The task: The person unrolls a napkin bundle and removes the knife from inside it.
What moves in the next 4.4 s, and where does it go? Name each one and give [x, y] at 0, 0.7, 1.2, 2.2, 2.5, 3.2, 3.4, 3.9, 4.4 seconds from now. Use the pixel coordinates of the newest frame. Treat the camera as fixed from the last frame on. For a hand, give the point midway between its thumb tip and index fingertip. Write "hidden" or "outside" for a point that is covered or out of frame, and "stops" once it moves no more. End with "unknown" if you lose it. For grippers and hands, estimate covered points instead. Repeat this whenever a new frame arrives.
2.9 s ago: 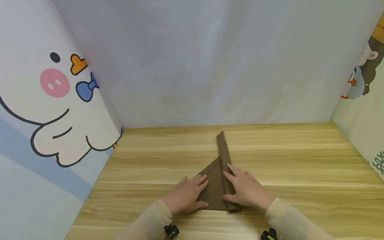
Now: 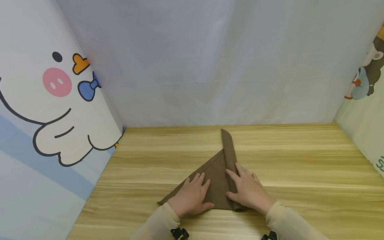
right hand: [222, 177] [229, 175] [235, 174] [237, 173] [231, 176] [232, 178] [233, 177] [236, 175] [240, 173]

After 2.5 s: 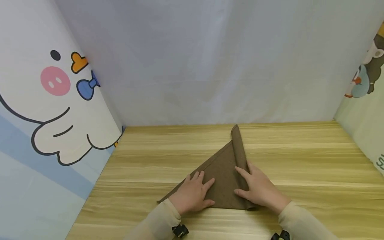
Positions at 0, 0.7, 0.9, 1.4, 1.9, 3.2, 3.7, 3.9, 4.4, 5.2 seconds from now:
right hand: [231, 175] [232, 177] [233, 176] [236, 174] [240, 172] [245, 170] [237, 173] [237, 174] [238, 174] [241, 172]

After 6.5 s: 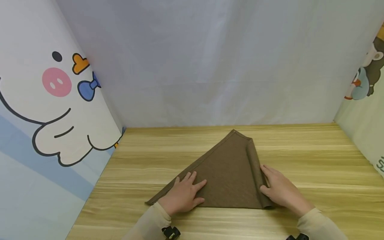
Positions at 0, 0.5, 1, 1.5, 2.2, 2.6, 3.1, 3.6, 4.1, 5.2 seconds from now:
left hand: [203, 186] [204, 185] [216, 187] [214, 188] [208, 187] [208, 187] [205, 186] [204, 186] [225, 188] [229, 189]
right hand: [255, 171] [253, 170] [244, 174] [244, 175] [244, 173] [247, 171] [254, 169] [254, 169] [243, 174] [247, 172]

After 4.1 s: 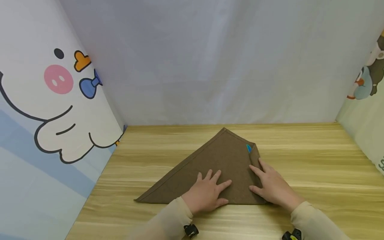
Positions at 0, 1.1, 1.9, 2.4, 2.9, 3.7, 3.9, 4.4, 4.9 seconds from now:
iridescent table knife: [249, 149] [249, 149] [254, 151] [256, 152] [257, 153] [257, 152] [257, 152] stops
right hand: [244, 173] [248, 171] [254, 169] [256, 169] [257, 168] [246, 173] [248, 172] [251, 171] [253, 170]

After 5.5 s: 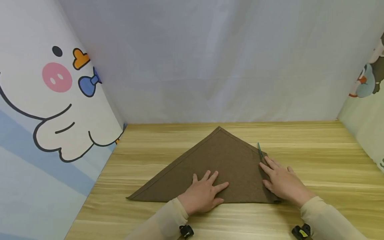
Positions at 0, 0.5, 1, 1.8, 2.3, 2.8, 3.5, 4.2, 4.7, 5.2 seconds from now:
iridescent table knife: [261, 155] [263, 154] [266, 156] [265, 156] [265, 156] [266, 157] [267, 157] stops
right hand: [254, 168] [257, 168] [260, 167] [255, 170] [249, 175] [253, 174] [256, 174] [256, 174] [257, 173] [259, 173]

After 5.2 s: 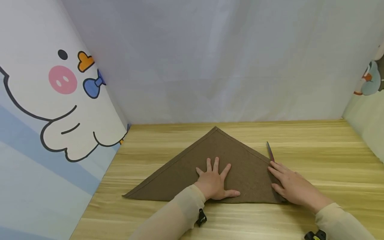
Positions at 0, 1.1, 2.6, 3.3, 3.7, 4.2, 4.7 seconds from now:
iridescent table knife: [272, 157] [274, 161] [273, 160] [276, 161] [278, 162] [284, 164] [284, 166]
right hand: [262, 172] [268, 172] [260, 177] [266, 176] [269, 176] [275, 175] [276, 175]

